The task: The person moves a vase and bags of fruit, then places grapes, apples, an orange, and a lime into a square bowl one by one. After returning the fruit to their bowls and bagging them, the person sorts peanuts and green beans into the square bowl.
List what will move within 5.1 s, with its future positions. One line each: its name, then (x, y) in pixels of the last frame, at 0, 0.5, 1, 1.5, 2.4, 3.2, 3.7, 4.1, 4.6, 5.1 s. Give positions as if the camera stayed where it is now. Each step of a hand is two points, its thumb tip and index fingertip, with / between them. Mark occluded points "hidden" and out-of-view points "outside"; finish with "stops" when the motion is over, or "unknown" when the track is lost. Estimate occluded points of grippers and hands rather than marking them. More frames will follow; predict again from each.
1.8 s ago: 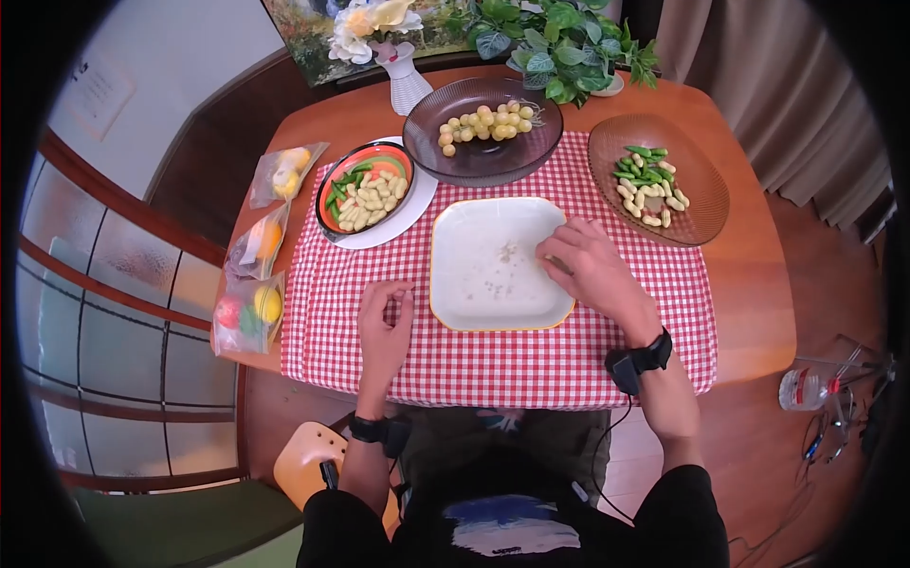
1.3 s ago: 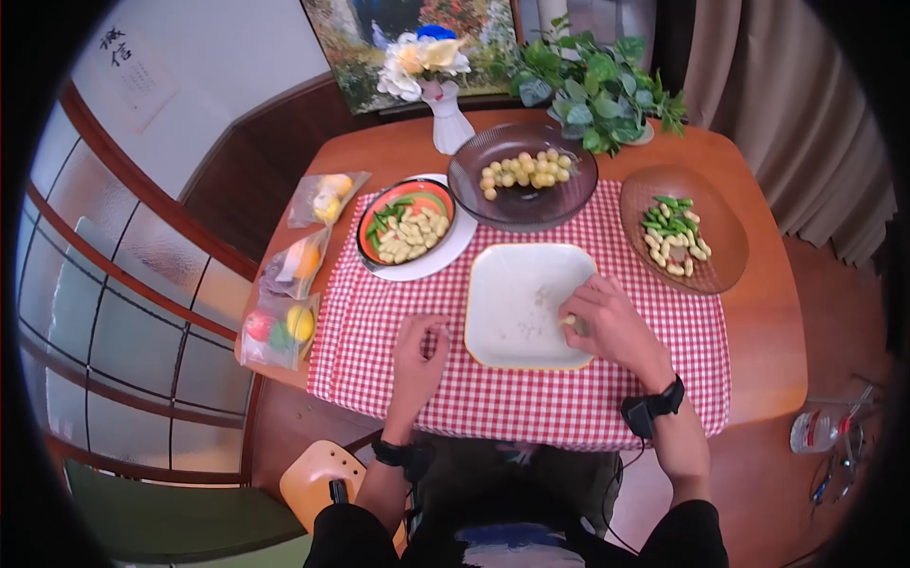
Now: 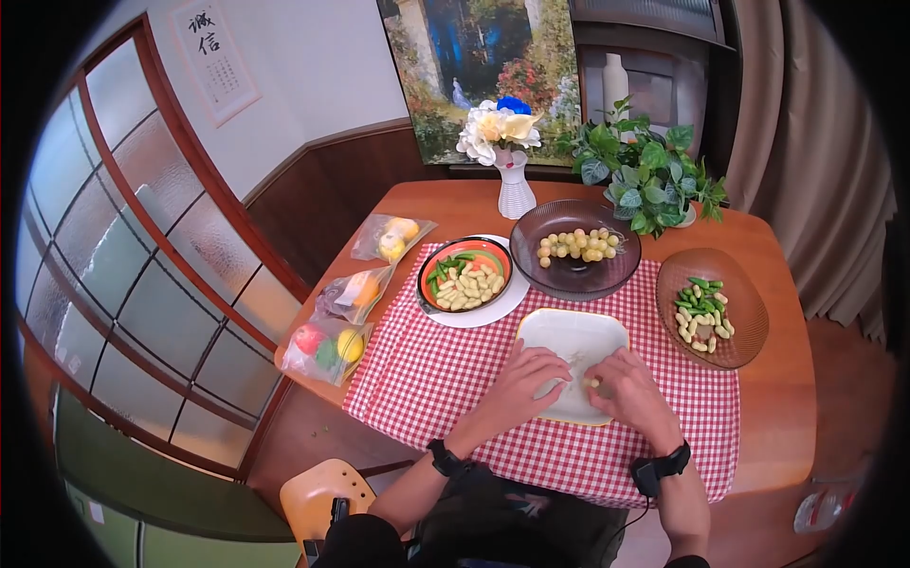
pale peanut in shell: (593, 382) (574, 374) (465, 294) hidden hidden hidden hidden hidden hidden hidden
pale peanut in shell: hidden hidden hidden hidden (717, 331) (594, 371) (599, 379) stops
left hand: (559, 386)/(565, 375) (569, 380)/(569, 366) (480, 293)/(470, 287) (484, 318)/(479, 307) (487, 377)/(489, 367) stops
right hand: (591, 395)/(592, 381) (595, 373)/(601, 358) (606, 360)/(610, 349) (686, 354)/(690, 347) (718, 333)/(721, 325) (601, 378)/(597, 368) (601, 388)/(601, 377) stops

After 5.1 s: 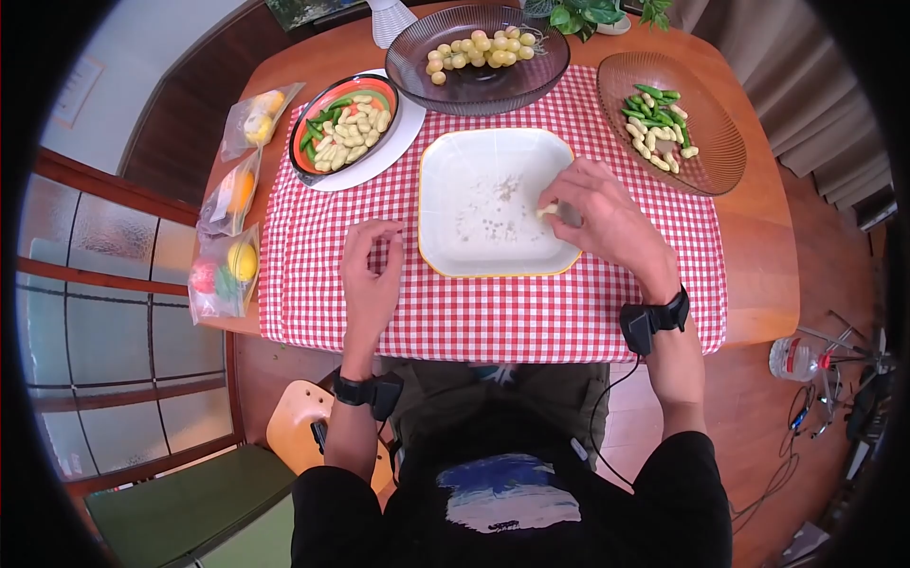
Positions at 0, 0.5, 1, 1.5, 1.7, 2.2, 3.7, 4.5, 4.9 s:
pale peanut in shell: (547, 210) (541, 219) (526, 231) (408, 179) (338, 158) hidden hidden hidden hidden
left hand: (396, 240)/(396, 228) (474, 266)/(478, 252) (508, 254)/(506, 240) (402, 198)/(393, 186) (343, 165)/(332, 158) (365, 191)/(356, 179) (397, 246)/(394, 235) stops
right hand: (552, 221)/(547, 204) (549, 229)/(545, 212) (534, 240)/(535, 219) (561, 178)/(563, 161) (579, 160)/(580, 148) (684, 145)/(686, 135) (572, 209)/(559, 191) (559, 208)/(547, 188) (558, 207)/(547, 189)

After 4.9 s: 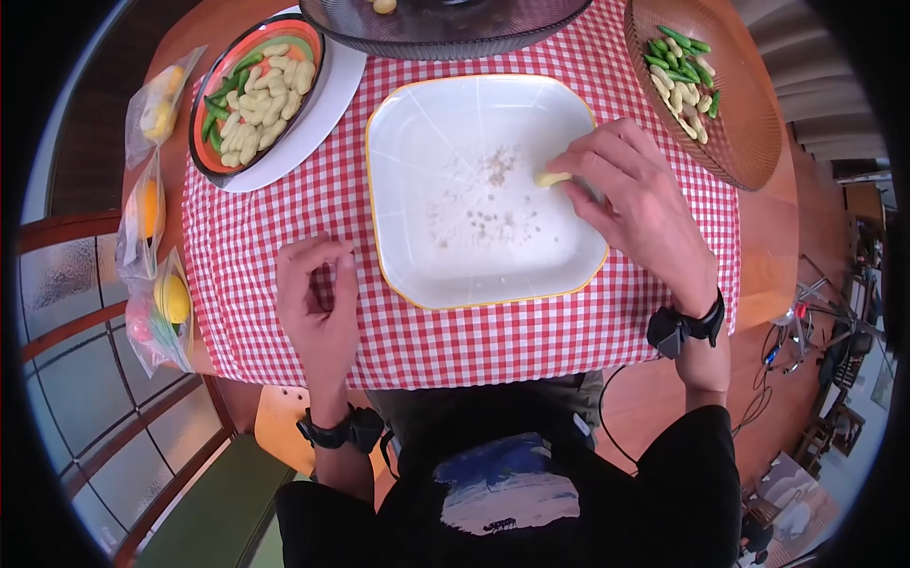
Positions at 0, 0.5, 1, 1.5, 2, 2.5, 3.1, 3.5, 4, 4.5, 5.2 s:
pale peanut in shell: (552, 179) (543, 185) (545, 222) (575, 202) (591, 176) stops
right hand: (574, 194)/(562, 172) (572, 199)/(560, 178) (573, 229)/(559, 212) (594, 220)/(582, 197) (607, 188)/(603, 164) (606, 191)/(599, 169) stops

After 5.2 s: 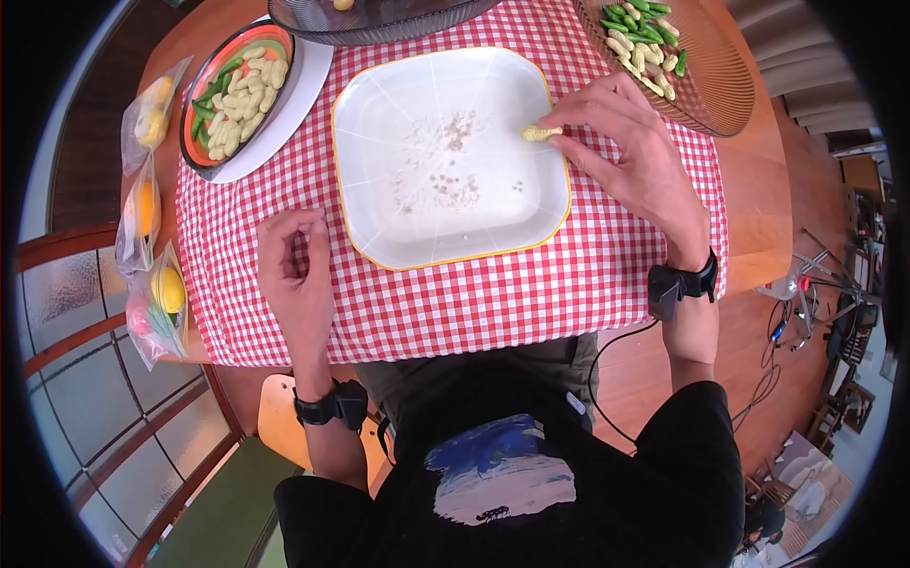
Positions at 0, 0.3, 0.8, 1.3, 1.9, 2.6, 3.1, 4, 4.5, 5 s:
pale peanut in shell: (542, 133) (541, 132) (510, 146) (489, 148) (437, 210) (211, 148) hidden hidden hidden hidden
pale peanut in shell: hidden hidden hidden hidden hidden hidden hidden (518, 121) (499, 135) (507, 131)
right hand: (556, 147)/(550, 125) (554, 147)/(547, 124) (528, 157)/(514, 136) (514, 161)/(512, 142) (471, 225)/(465, 202) (710, 140)/(718, 116) (675, 85)/(672, 77) (536, 130)/(522, 110) (524, 143)/(510, 124) (525, 148)/(512, 125)

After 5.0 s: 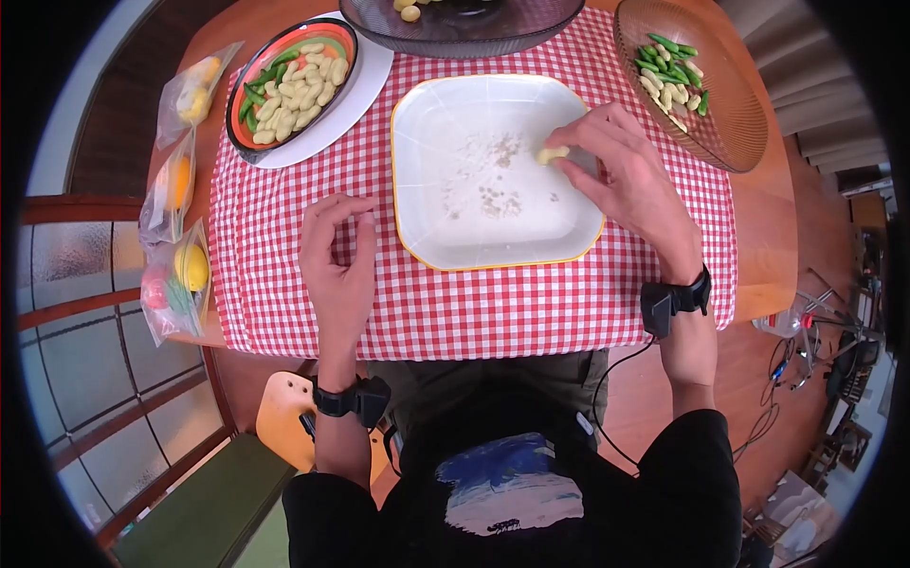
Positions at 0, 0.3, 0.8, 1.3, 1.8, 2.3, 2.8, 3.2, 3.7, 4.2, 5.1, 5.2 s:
pale peanut in shell: (552, 153) (551, 158) (553, 160) (552, 164) (554, 152) (525, 167) (270, 116) hidden hidden hidden hidden hidden
left hand: (367, 219)/(368, 202) (367, 217)/(368, 203) (366, 216)/(365, 202) (368, 216)/(367, 202) (400, 208)/(399, 185) (499, 188)/(494, 154) (293, 103)/(275, 99) (327, 141)/(307, 122) (369, 214)/(362, 191) stops
right hand: (566, 170)/(558, 149) (567, 172)/(560, 152) (567, 173)/(559, 150) (566, 173)/(558, 154) (564, 169)/(564, 145) (553, 188)/(554, 157) (571, 164)/(573, 138) (585, 148)/(587, 119) (712, 102)/(715, 87) (677, 98)/(678, 90) (560, 185)/(543, 163) (561, 187)/(547, 164)

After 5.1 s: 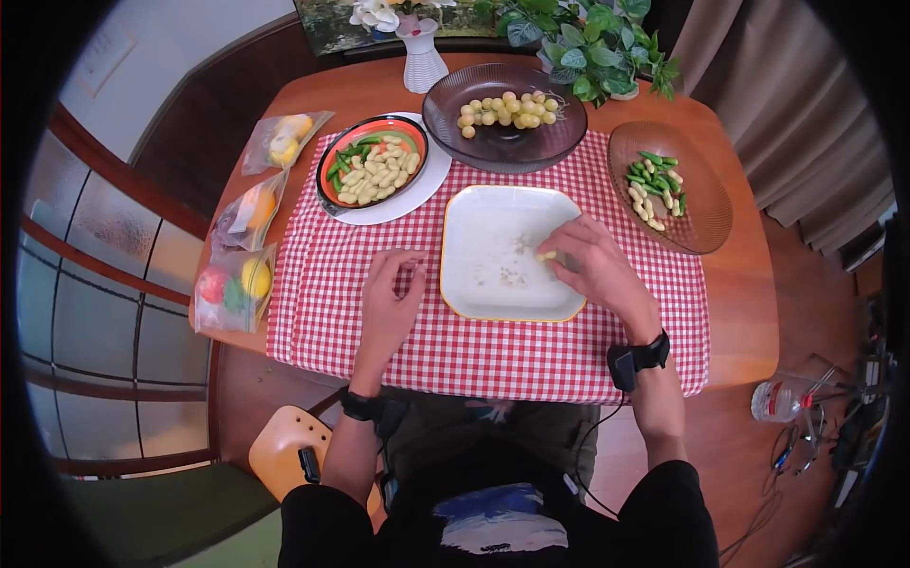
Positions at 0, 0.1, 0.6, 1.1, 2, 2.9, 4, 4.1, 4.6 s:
left hand: (421, 270)/(421, 255) (421, 270)/(421, 255) (420, 271)/(421, 256) (421, 273)/(421, 258) (491, 281)/(496, 265) (384, 197)/(371, 190) (425, 276)/(421, 258) stops
right hand: (556, 267)/(546, 250) (557, 268)/(548, 251) (555, 268)/(550, 254) (555, 270)/(552, 256) (547, 269)/(554, 259) (545, 258)/(546, 244) (680, 199)/(683, 190) (675, 203)/(680, 196) (666, 194)/(670, 193)

